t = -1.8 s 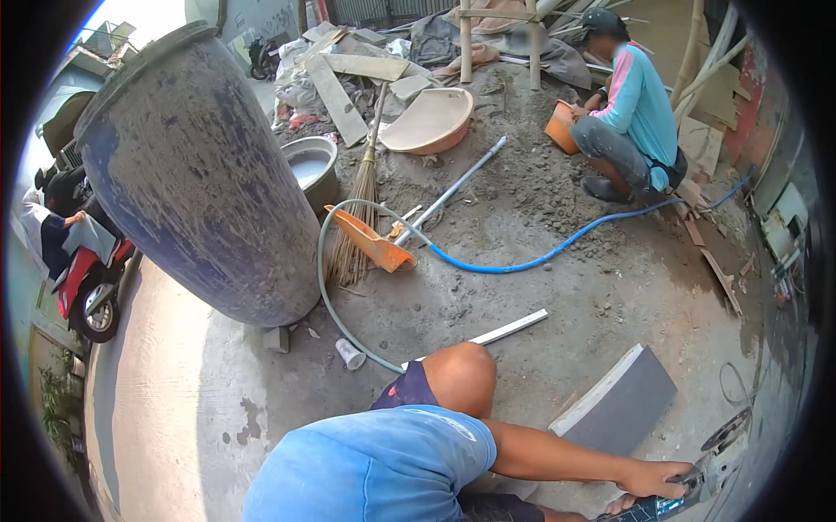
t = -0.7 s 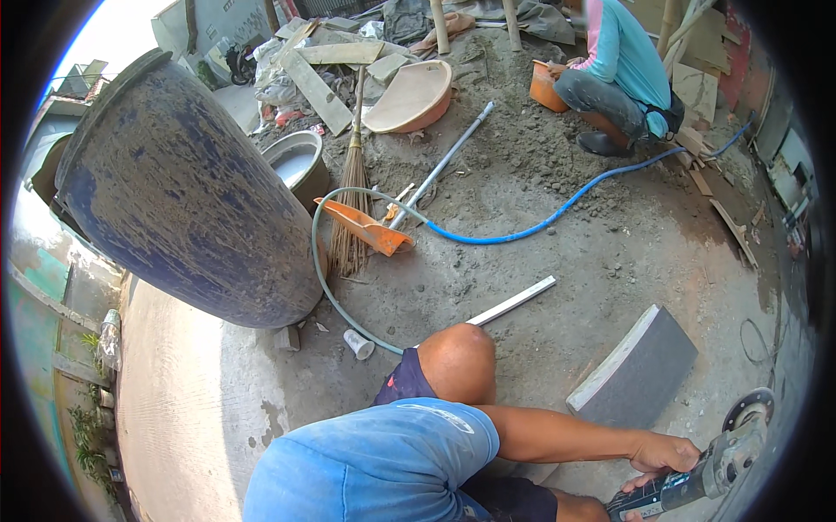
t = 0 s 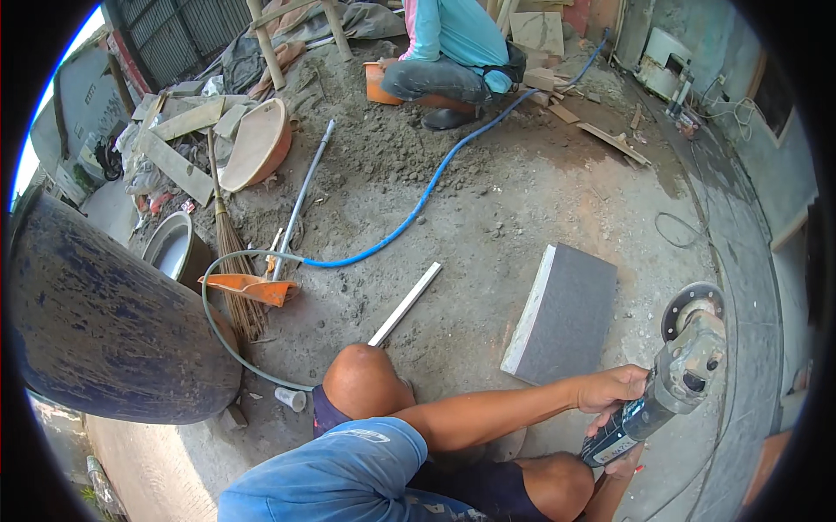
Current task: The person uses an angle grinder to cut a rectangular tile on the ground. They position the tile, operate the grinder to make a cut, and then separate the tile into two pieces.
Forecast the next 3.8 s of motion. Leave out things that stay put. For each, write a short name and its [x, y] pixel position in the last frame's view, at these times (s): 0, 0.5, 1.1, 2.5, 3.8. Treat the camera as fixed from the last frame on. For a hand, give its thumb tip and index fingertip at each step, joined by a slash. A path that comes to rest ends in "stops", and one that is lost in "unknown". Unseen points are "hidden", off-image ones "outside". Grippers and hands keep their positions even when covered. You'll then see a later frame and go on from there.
angle grinder: [664, 389] [668, 401] [668, 436] [604, 384] [604, 275]
left hand: [645, 385]/[655, 405] [650, 398]/[655, 413] [672, 410]/[675, 427] [595, 361]/[613, 399] [608, 279]/[603, 279]
right hand: [604, 466]/[617, 407] [599, 462]/[621, 415] [607, 490]/[625, 441] [564, 424]/[585, 405] [586, 301]/[604, 299]

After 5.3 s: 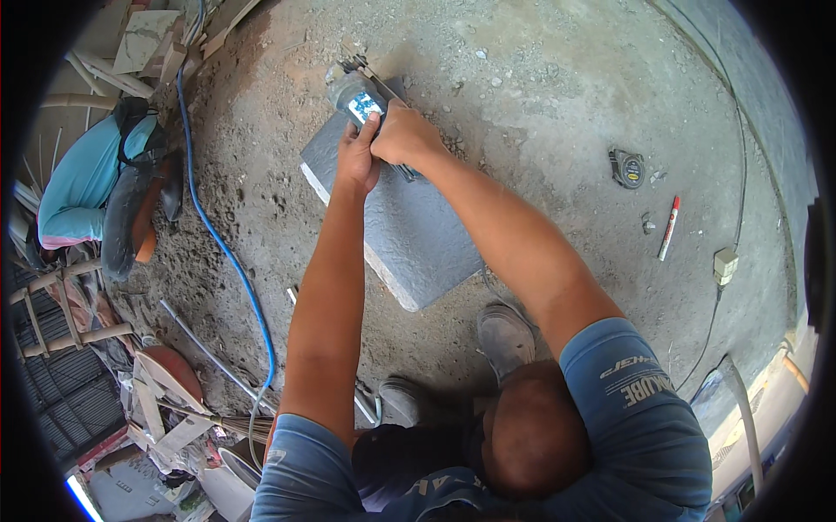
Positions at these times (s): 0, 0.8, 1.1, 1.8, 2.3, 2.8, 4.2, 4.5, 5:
left hand: [373, 113]/[375, 110] [376, 112]/[378, 109] [374, 114]/[372, 111] [369, 113]/[359, 117] [373, 109]/[365, 104] [374, 109]/[362, 106] [374, 110]/[360, 108] stops

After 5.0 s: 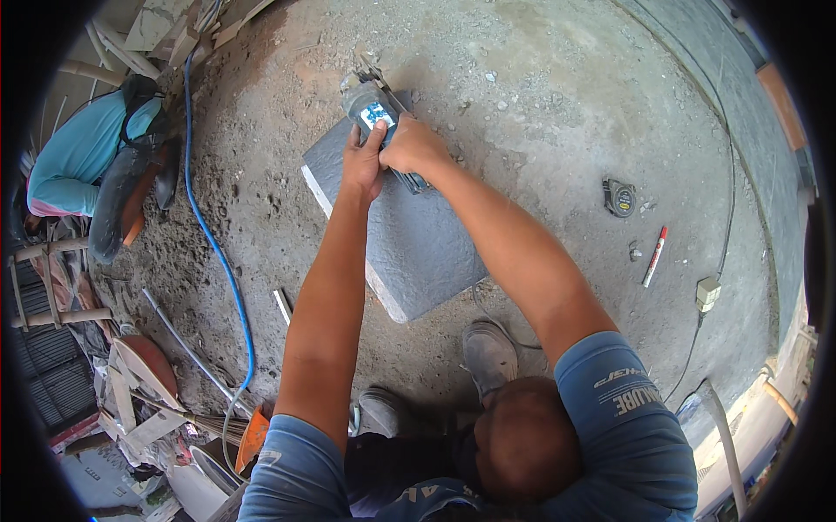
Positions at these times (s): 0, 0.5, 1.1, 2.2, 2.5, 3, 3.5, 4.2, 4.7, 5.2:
angle grinder: [376, 117] [377, 118] [379, 120] [381, 122] [382, 123] [382, 124] [383, 125] [383, 125] [384, 131] [386, 132]
left hand: [382, 123]/[364, 121] [384, 124]/[364, 124] [383, 125]/[371, 122] [387, 129]/[375, 123] [389, 130]/[376, 124] [388, 130]/[377, 124] [390, 133]/[375, 129] [391, 133]/[373, 128] [391, 137]/[373, 133] [394, 139]/[373, 136]
right hand: [390, 157]/[408, 128] [391, 157]/[410, 129] [392, 155]/[409, 133] [396, 159]/[413, 135] [396, 161]/[413, 137] [396, 162]/[414, 137] [398, 164]/[416, 139] [398, 166]/[415, 139] [399, 170]/[417, 144] [402, 171]/[419, 144]

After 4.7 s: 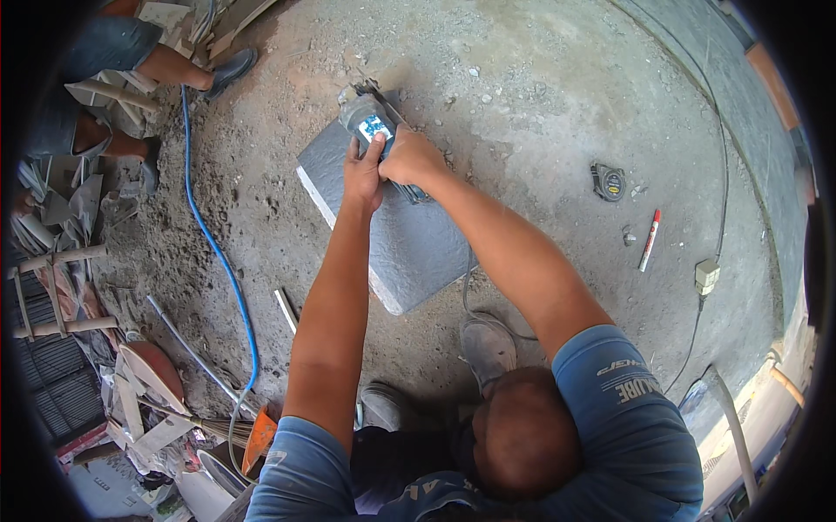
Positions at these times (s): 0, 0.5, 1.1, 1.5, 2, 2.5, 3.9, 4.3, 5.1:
angle grinder: [374, 129] [375, 130] [378, 132] [379, 134] [383, 139] [384, 140] [393, 151] [393, 153] [400, 160]
left hand: [380, 134]/[364, 132] [383, 136]/[364, 135] [385, 139]/[367, 134] [387, 140]/[371, 135] [390, 145]/[373, 141] [392, 147]/[371, 146] [444, 280]/[414, 227] [441, 290]/[408, 228] unknown
right hand: [389, 165]/[406, 140] [392, 166]/[408, 140] [393, 170]/[409, 144] [395, 172]/[412, 144] [399, 176]/[416, 147] [401, 179]/[417, 150] [401, 195]/[424, 161] [402, 199]/[424, 163] [407, 207]/[431, 169]

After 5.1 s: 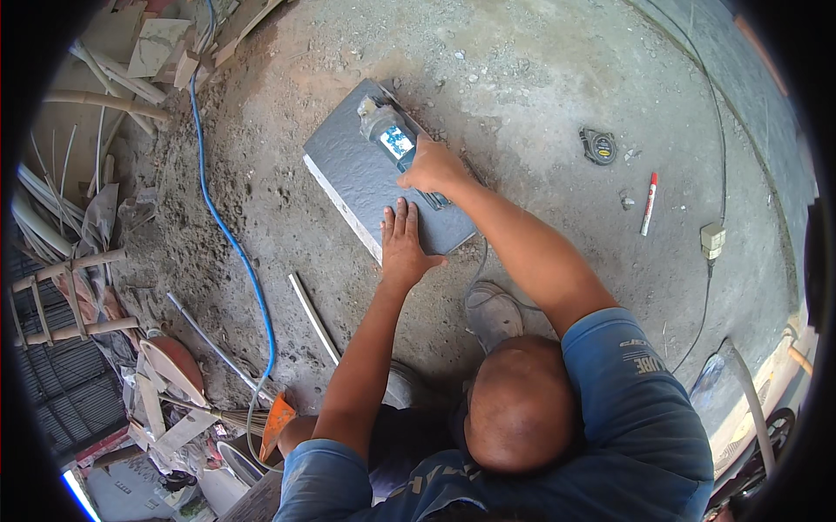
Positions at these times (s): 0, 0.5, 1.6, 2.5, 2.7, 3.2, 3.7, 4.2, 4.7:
angle grinder: [396, 141] [399, 145] [406, 152] [412, 158] [412, 159] [414, 162] [417, 165] [421, 169] [424, 173]
right hand: [405, 183]/[426, 147] [410, 187]/[429, 152] [417, 194]/[435, 157] [421, 201]/[442, 162] [422, 202]/[442, 163] [425, 205]/[446, 165] [430, 209]/[449, 168] [435, 214]/[453, 171] [438, 218]/[457, 174]

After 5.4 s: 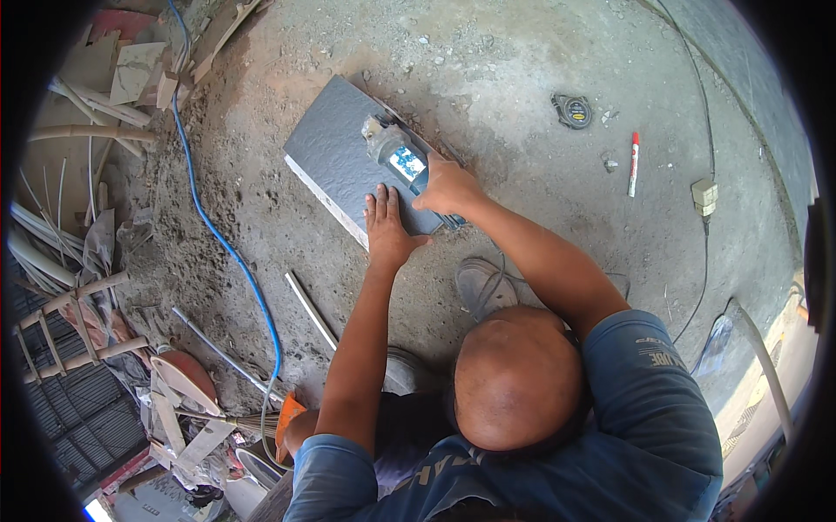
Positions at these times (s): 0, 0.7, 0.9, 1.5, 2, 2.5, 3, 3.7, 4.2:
angle grinder: [405, 162] [410, 166] [411, 167] [416, 172] [420, 175] [424, 181] [428, 184] [433, 189] [438, 192]
right hand: [422, 202]/[437, 160] [426, 207]/[441, 165] [427, 209]/[443, 166] [431, 212]/[446, 169] [435, 217]/[450, 172] [439, 224]/[454, 176] [444, 228]/[459, 182] [446, 233]/[463, 189] [451, 235]/[466, 192]

